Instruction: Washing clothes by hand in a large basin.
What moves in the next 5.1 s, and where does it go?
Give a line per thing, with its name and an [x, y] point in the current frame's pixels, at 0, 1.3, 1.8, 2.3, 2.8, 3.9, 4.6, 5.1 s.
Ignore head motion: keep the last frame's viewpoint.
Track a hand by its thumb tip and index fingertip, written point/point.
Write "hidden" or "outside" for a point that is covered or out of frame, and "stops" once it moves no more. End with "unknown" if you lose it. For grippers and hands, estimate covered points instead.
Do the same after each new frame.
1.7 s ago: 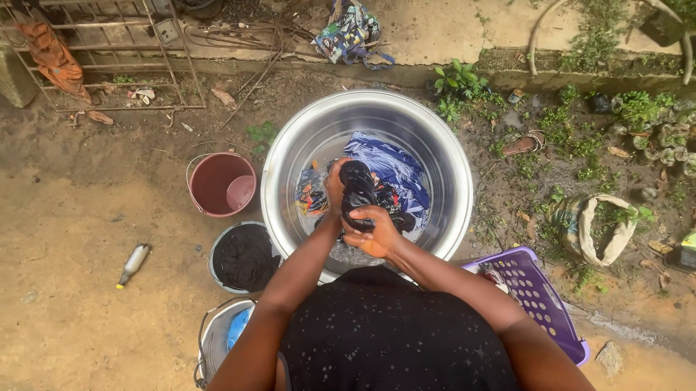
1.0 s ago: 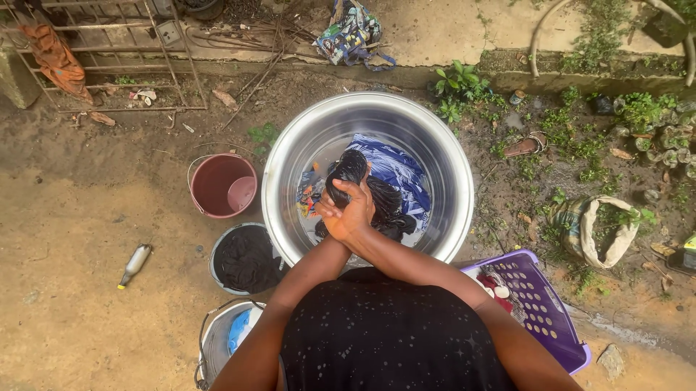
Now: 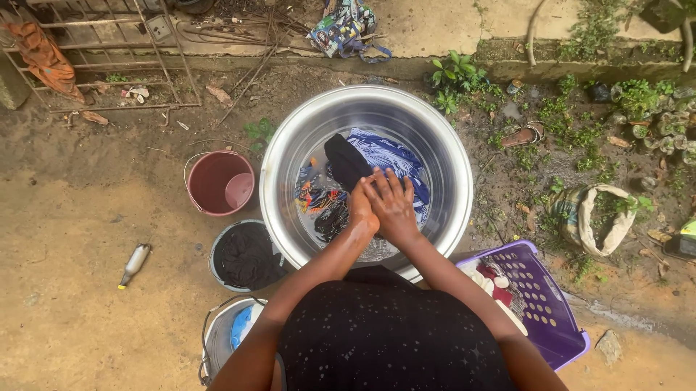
plain black garment: [349, 165] [340, 133] [394, 173] [429, 258] [427, 263] [377, 203] [373, 183] [360, 176]
left hand: [367, 175]/[370, 176] [362, 149]/[357, 137] [394, 200]/[378, 174] [413, 246]/[426, 235] [413, 253]/[428, 250] [367, 218]/[373, 194] [352, 172]/[364, 155] [367, 170]/[358, 152]
right hand: [375, 204]/[364, 181] [378, 192]/[378, 163] [411, 176]/[408, 163] [382, 197]/[385, 189] [374, 208]/[377, 204] [384, 209]/[407, 177] [383, 219]/[385, 209] [343, 201]/[341, 204]

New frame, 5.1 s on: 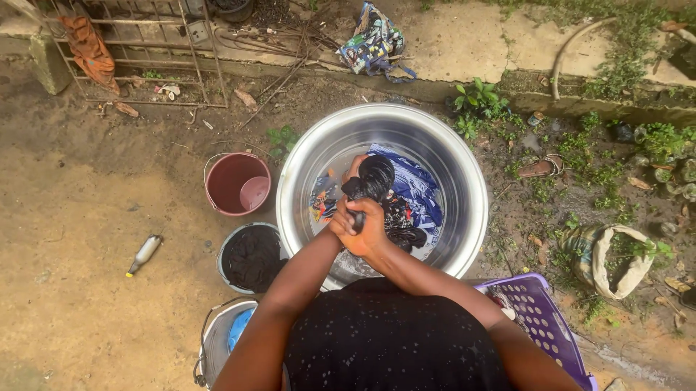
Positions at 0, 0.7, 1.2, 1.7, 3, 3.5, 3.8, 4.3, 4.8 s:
plain black garment: [371, 182] [382, 190] [425, 206] [341, 210] [242, 258] stops
black and white checked garment: [396, 217] [396, 217] [396, 217] [396, 217] [332, 207] [367, 221] [337, 212] [357, 235] [345, 232]
left hand: [378, 178]/[371, 159] [394, 204]/[389, 191] [392, 232]/[412, 196] [352, 225]/[338, 204] [262, 301]/[259, 300] [271, 297]/[270, 292] [326, 263]/[330, 264] [364, 219]/[362, 216] [352, 203]/[360, 205]
right hand: [354, 204]/[351, 207] [382, 217]/[402, 196] [364, 243]/[364, 231] [397, 253]/[402, 247] [337, 260]/[337, 235] [366, 268]/[370, 268] [364, 241]/[361, 243] [369, 207]/[373, 212] [344, 220]/[359, 214]

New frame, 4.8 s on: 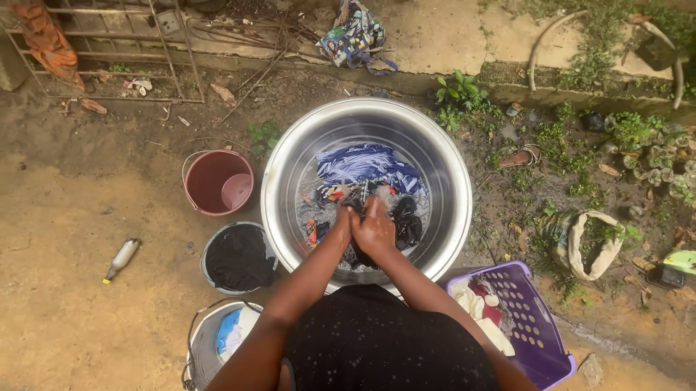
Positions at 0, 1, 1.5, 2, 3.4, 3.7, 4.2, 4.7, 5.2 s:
black and white checked garment: [361, 223] [393, 243] [413, 230] [389, 233] [368, 248] [394, 237] [382, 247] [424, 235] [391, 242]
left hand: [353, 190]/[362, 191] [383, 200]/[375, 165] [365, 198]/[369, 188] [340, 193]/[343, 176] [376, 180]/[364, 195] [369, 213]/[369, 189] [375, 202]/[371, 192] [367, 191]/[373, 187] [359, 180]/[377, 185]
right hand: [350, 208]/[365, 201] [398, 187]/[404, 186] [443, 160]/[456, 156] [416, 185]/[416, 175] [369, 212]/[369, 190] [407, 197]/[406, 188] [374, 214]/[382, 188] [472, 151]/[464, 141] [354, 193]/[362, 193]

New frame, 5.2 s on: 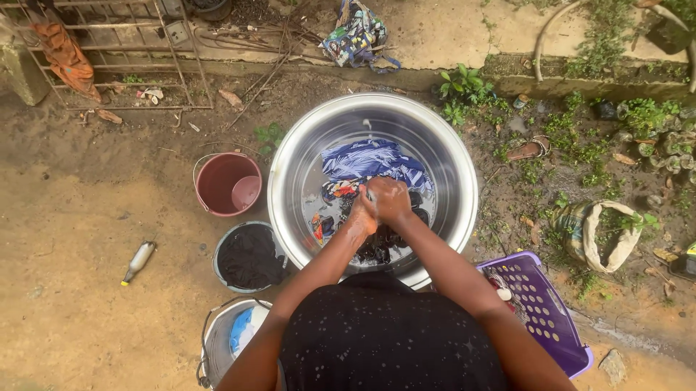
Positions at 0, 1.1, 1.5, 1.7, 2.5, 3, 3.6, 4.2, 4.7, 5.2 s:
black and white checked garment: [383, 230] [399, 210] [371, 242] [374, 226] [400, 201] [401, 189] [411, 197] [380, 214] [399, 211] [380, 235]
left hand: [363, 185]/[381, 190] [379, 197]/[382, 186] [369, 193]/[380, 191] [370, 193]/[381, 205] [385, 216]/[385, 221] [394, 194]/[388, 184] [394, 199]/[389, 196] [381, 178]/[379, 174] [370, 192]/[376, 191] [371, 191]/[379, 197]
right hand: [356, 195]/[364, 196] [447, 158]/[434, 158] [351, 205]/[362, 211] [365, 205]/[370, 209] [408, 173]/[407, 165] [397, 170]/[398, 159] [437, 151]/[429, 142] [383, 208]/[397, 177] [451, 163]/[430, 146] [365, 186]/[372, 196]

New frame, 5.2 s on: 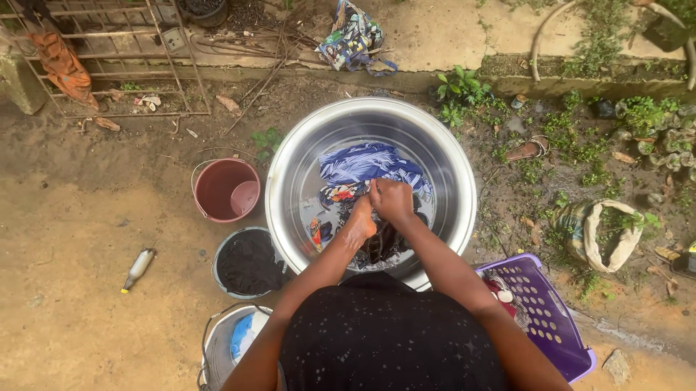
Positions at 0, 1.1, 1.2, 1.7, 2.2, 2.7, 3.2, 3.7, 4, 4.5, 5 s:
black and white checked garment: [381, 234] [408, 196] [388, 197] [376, 210] [384, 232] [364, 143] [375, 120] [365, 203] [372, 202] [368, 189] [370, 195]
left hand: [371, 190]/[379, 195] [361, 195]/[363, 188] [338, 180]/[349, 173] [362, 172]/[375, 177] [377, 193]/[387, 199] [284, 75]/[276, 69] [204, 111]/[169, 100] [358, 286]/[353, 280] [377, 266]/[382, 258] [307, 293]/[312, 292] [280, 347]/[279, 341]
right hand: [365, 184]/[373, 194] [476, 174]/[444, 115] [423, 184]/[421, 143] [340, 227]/[355, 223] [371, 182]/[382, 195] [448, 160]/[459, 136] [592, 76]/[590, 77] [405, 269]/[399, 264] [384, 232]/[380, 222] [401, 157]/[405, 145] [328, 238]/[328, 221]

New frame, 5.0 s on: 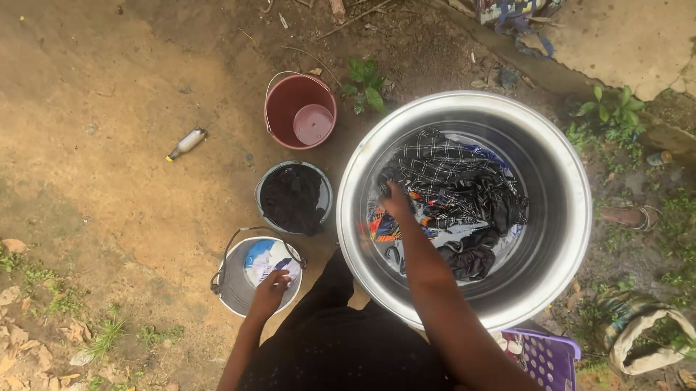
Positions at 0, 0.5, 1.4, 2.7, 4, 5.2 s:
black and white checked garment: [446, 179] [436, 181] [428, 175] [409, 199] [404, 217] [418, 199]
left hand: [289, 279]/[291, 272] [299, 226]/[301, 219] [407, 173]/[411, 184] [416, 159]/[402, 163] [424, 155]/[420, 168] [432, 149]/[442, 137]
right hand: [379, 197]/[388, 180] [381, 227]/[382, 225] [408, 189]/[403, 193] [427, 174]/[424, 184] [436, 169]/[436, 181] [484, 169]/[474, 165]

